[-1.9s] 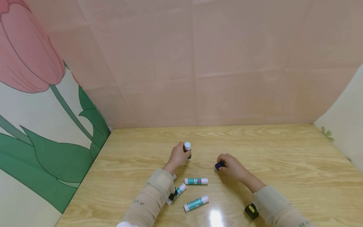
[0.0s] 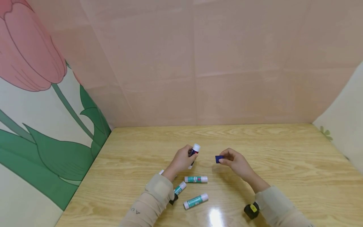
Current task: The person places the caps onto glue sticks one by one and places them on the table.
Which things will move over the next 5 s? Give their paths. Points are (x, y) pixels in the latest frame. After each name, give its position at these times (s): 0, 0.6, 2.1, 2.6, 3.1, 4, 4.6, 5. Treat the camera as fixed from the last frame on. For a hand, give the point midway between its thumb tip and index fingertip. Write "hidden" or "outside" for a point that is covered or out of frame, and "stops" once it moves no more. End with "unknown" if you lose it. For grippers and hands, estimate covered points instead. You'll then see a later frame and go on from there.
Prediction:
dark blue glue stick: (193, 154) (195, 156) (200, 160) (202, 161) (202, 163) (205, 166) stops
dark blue glue cap: (220, 159) (220, 158) (218, 158) (217, 159) (217, 161) (216, 165) stops
left hand: (205, 153) (207, 155) (213, 161) (215, 163) (215, 164) (218, 168) stops
right hand: (229, 158) (230, 157) (228, 157) (227, 158) (226, 159) (226, 164) stops

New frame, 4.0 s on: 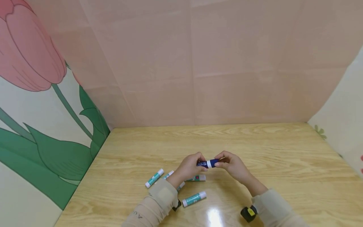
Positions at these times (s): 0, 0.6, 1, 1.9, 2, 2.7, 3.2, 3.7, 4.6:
dark blue glue cap: (214, 163) (215, 164) (214, 165) (216, 166) (217, 166) (213, 167) (210, 167) (209, 168) (208, 170)

